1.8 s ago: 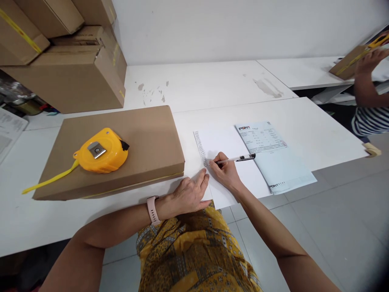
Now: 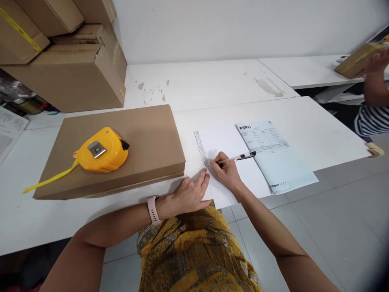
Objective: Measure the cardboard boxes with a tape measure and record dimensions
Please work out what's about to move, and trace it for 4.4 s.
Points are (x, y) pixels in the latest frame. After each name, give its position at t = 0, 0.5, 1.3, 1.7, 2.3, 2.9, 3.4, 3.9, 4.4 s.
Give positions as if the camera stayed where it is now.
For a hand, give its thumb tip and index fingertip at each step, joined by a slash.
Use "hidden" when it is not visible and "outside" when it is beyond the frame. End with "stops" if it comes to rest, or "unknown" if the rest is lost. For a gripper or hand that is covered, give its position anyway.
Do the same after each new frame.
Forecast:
yellow tape measure: (102, 151) (102, 151) (102, 151) (102, 151) (102, 151) (102, 165) (71, 177) (1, 163) (7, 161)
black and clear pen: (235, 158) (235, 158) (236, 157) (236, 157) (213, 166) (207, 183) stops
left hand: (211, 201)/(207, 175) (211, 201)/(207, 175) (211, 202)/(207, 175) (211, 202)/(207, 174) (204, 199)/(205, 189) (84, 166)/(102, 140) (23, 173)/(91, 150) outside/(26, 149) outside/(35, 147)
right hand: (210, 162)/(217, 166) (210, 162)/(217, 165) (211, 161)/(217, 165) (211, 161)/(218, 165) (219, 158)/(211, 147) (218, 156)/(206, 148) (149, 130)/(166, 156) (170, 123)/(180, 137) (166, 125)/(166, 114)

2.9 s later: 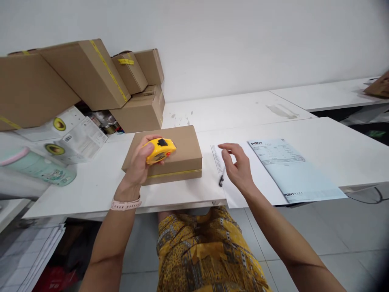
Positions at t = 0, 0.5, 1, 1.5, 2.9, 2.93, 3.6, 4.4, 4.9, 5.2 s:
yellow tape measure: (160, 150) (150, 151) (114, 149) (115, 149) (96, 157) (95, 160) (160, 198) (169, 204) (106, 223) (112, 199)
left hand: (159, 144)/(161, 138) (147, 140)/(158, 141) (114, 136)/(124, 144) (114, 139)/(126, 144) (97, 149)/(112, 150) (95, 153)/(111, 152) (152, 191)/(166, 185) (157, 195)/(177, 191) (102, 219)/(109, 198) (107, 198)/(112, 187)
right hand: (224, 150)/(217, 148) (188, 129)/(193, 146) (194, 134)/(200, 144) (192, 135)/(192, 130) (190, 137)/(198, 146) (190, 137)/(198, 146) (169, 117)/(176, 124) (169, 127)/(174, 132) (194, 117)/(190, 124) (193, 163)/(189, 149)

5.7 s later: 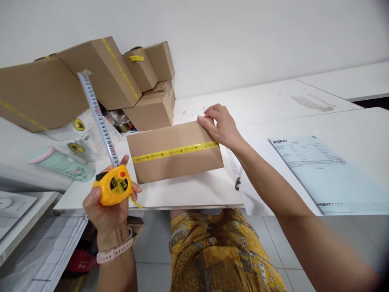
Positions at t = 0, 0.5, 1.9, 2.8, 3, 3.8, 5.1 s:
yellow tape measure: (114, 185) (193, 215) (205, 217) (208, 249) (209, 259) (153, 169) (152, 153)
black and clear pen: (239, 178) (239, 178) (239, 178) (239, 178) (239, 178) (242, 173) (265, 165)
flat cardboard box with yellow tape: (175, 152) (175, 144) (176, 144) (174, 155) stops
left hand: (107, 186)/(119, 170) (190, 215)/(192, 193) (204, 220)/(199, 199) unknown
right hand: (198, 117)/(202, 125) (197, 113)/(189, 110) (192, 116)/(184, 113) (237, 152)/(224, 140) (284, 153)/(264, 146) (255, 163)/(244, 163) (241, 169)/(247, 174)

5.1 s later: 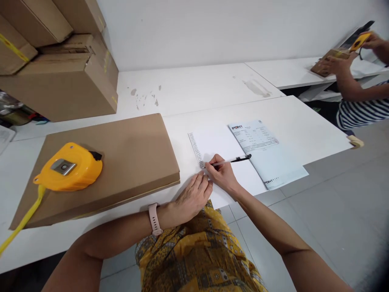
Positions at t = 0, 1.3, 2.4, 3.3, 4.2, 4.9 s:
black and clear pen: (230, 161) (230, 162) (231, 161) (231, 161) (227, 171) (230, 158)
right hand: (205, 164)/(211, 168) (205, 164)/(212, 169) (206, 164)/(212, 169) (206, 164)/(212, 168) (207, 161)/(210, 159) (207, 163)/(211, 167)

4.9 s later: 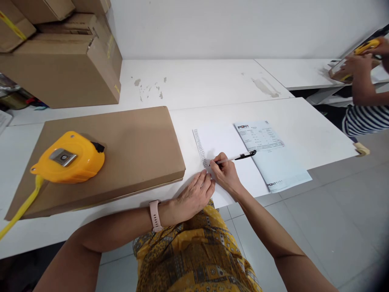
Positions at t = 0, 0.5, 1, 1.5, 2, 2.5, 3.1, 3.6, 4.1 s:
yellow tape measure: (70, 158) (70, 158) (70, 158) (70, 158) (70, 158) (70, 158) (70, 158) (78, 156) (179, 258)
black and clear pen: (235, 157) (234, 158) (234, 158) (234, 157) (235, 158) (235, 157) (231, 167) (245, 181) (245, 181)
left hand: (208, 193)/(213, 180) (208, 192)/(213, 179) (208, 192)/(213, 179) (208, 192)/(213, 179) (209, 193)/(213, 179) (209, 193)/(213, 180) (207, 196)/(214, 181) (106, 166)/(60, 132) outside/(202, 262)
right hand: (211, 162)/(215, 165) (211, 162)/(215, 165) (211, 163)/(215, 166) (211, 162)/(215, 165) (211, 161)/(215, 165) (212, 161)/(215, 165) (224, 154)/(218, 150) (240, 162)/(231, 152) (221, 251)/(196, 229)

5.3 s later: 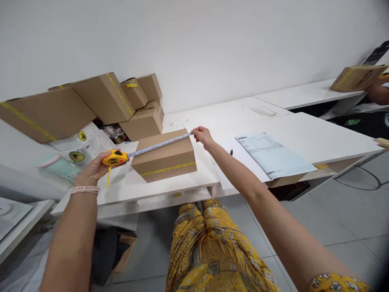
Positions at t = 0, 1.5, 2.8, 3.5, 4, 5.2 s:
yellow tape measure: (115, 158) (142, 153) (141, 151) (141, 150) (136, 150) (140, 170)
flat cardboard box with yellow tape: (165, 156) (186, 150) stops
left hand: (113, 148)/(117, 152) (140, 146)/(151, 147) (140, 143)/(151, 145) (140, 143)/(151, 143) (136, 143)/(147, 144) (140, 166)/(151, 157)
right hand: (193, 132)/(195, 132) (204, 135)/(200, 132) (203, 132)/(200, 133) (203, 132)/(201, 132) (203, 131)/(203, 134) (199, 134)/(202, 137)

